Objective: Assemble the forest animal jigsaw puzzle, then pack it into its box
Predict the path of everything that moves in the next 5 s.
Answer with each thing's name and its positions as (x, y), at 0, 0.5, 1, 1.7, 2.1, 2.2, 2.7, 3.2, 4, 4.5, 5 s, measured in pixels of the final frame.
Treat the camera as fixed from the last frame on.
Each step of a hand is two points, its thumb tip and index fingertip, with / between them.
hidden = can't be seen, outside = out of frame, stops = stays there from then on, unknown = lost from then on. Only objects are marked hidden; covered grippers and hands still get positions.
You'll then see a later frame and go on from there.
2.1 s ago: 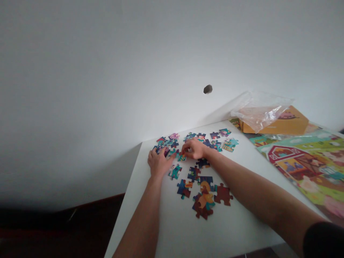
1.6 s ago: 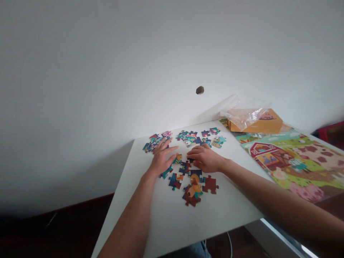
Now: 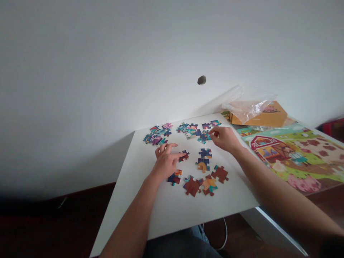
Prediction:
navy puzzle piece: (205, 153) (199, 151) (192, 154) (194, 152) (193, 151) stops
right hand: (211, 136)/(209, 135) (203, 152)/(204, 147) (195, 159)/(191, 146) (195, 157)/(189, 144) (193, 155)/(194, 147) (194, 154)/(192, 148) (191, 157)/(190, 148) (191, 156)/(189, 148) (191, 156)/(191, 153) (196, 154)/(192, 149) (206, 178)/(203, 171)

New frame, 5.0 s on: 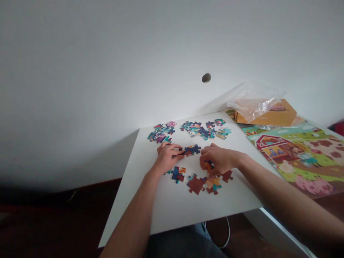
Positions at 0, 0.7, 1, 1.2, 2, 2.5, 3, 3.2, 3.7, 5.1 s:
navy puzzle piece with orange curl: (209, 165) (216, 159) hidden hidden hidden hidden hidden hidden hidden hidden
orange and teal puzzle piece: (213, 184) (213, 184) (211, 181) (212, 177) (198, 161) (203, 159) (208, 158) (206, 161) (206, 161) hidden
reddish-brown puzzle piece: (226, 175) (226, 175) (226, 175) (226, 175) (226, 175) (226, 175) (226, 175) (226, 175) (220, 176) (188, 161)
left hand: (182, 155)/(185, 153) (175, 160)/(178, 149) (182, 169)/(182, 152) (183, 168)/(182, 152) (183, 162)/(185, 151) (179, 166)/(186, 154) (175, 163)/(183, 154) (175, 164)/(184, 154) (178, 163)/(184, 153) (183, 166)/(186, 154)
right hand: (209, 176)/(206, 169) (213, 164)/(207, 155) (211, 188)/(205, 174) (209, 179)/(207, 170) (198, 169)/(199, 155) (200, 167)/(198, 155) (206, 167)/(204, 155) (199, 177)/(197, 163) (221, 180)/(221, 167) (196, 161)/(192, 157)

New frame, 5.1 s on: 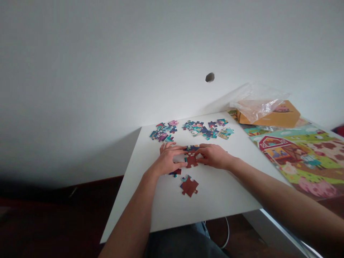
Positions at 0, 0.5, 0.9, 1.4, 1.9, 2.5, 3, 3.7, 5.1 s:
orange and teal puzzle piece: hidden hidden hidden hidden hidden hidden hidden (216, 161) (202, 154)
left hand: (185, 164)/(188, 153) (186, 163)/(188, 155) (185, 162)/(186, 151) (185, 162)/(186, 154) (185, 161)/(185, 160) (184, 160)/(187, 152) (185, 162)/(187, 155) stops
right hand: (198, 161)/(194, 156) (196, 163)/(194, 158) (196, 161)/(193, 157) (196, 162)/(192, 157) (196, 162)/(193, 163) (191, 163)/(188, 159) (190, 163)/(188, 145) (218, 170)/(217, 155) (203, 165)/(200, 162)

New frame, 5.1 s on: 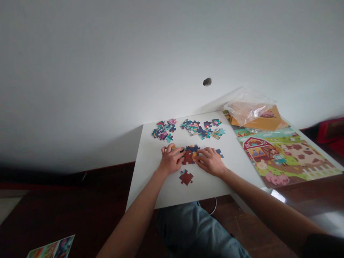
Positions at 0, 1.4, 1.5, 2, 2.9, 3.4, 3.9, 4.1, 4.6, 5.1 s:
orange and teal puzzle piece: (196, 156) (196, 157) (196, 157) (198, 158) (215, 169) (215, 169) (215, 169) hidden hidden hidden
brown puzzle piece with teal corner: (186, 177) (186, 177) (186, 177) (186, 177) (187, 179) (199, 176) (205, 173) (208, 174) stops
blue, orange and brown puzzle piece: (175, 164) (175, 164) (175, 164) (175, 164) (175, 164) (177, 163) (179, 170) (178, 173) (198, 156) (199, 157)
left hand: (184, 158)/(186, 154) (188, 160)/(192, 152) (188, 161)/(191, 153) (189, 160)/(191, 152) (170, 174)/(173, 168) (179, 172)/(179, 164) (181, 174)/(180, 165) (181, 174)/(180, 165) (189, 162)/(189, 151) (188, 164)/(192, 153)
right hand: (197, 162)/(195, 159) (199, 163)/(196, 159) (200, 162)/(196, 159) (206, 158)/(199, 156) (188, 193)/(189, 178) (199, 180)/(198, 175) (204, 178)/(203, 174) (206, 177)/(206, 174) (200, 157)/(197, 154) (200, 156)/(199, 151)

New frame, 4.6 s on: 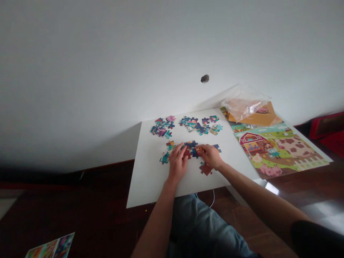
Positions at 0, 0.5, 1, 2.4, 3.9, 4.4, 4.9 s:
left hand: (187, 157)/(188, 147) (186, 159)/(190, 149) (186, 159)/(189, 148) (187, 159)/(190, 149) (187, 159)/(193, 154) (185, 158)/(190, 150) (189, 159)/(192, 153)
right hand: (198, 152)/(196, 149) (198, 152)/(197, 147) (196, 156)/(196, 150) (198, 152)/(201, 154) (204, 159)/(200, 154) (218, 170)/(216, 161) (218, 165)/(215, 156)

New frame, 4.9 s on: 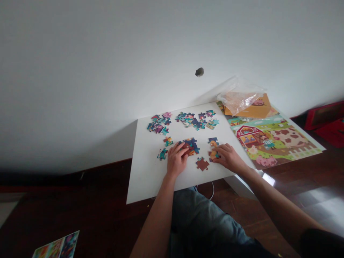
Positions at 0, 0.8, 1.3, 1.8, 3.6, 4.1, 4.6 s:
orange and teal puzzle piece: (214, 154) (194, 156) (195, 154) (195, 153) (188, 149) (193, 151) (193, 150)
right hand: (215, 159)/(212, 150) (197, 161)/(193, 157) (198, 158)/(193, 155) (198, 159)/(193, 156) unknown

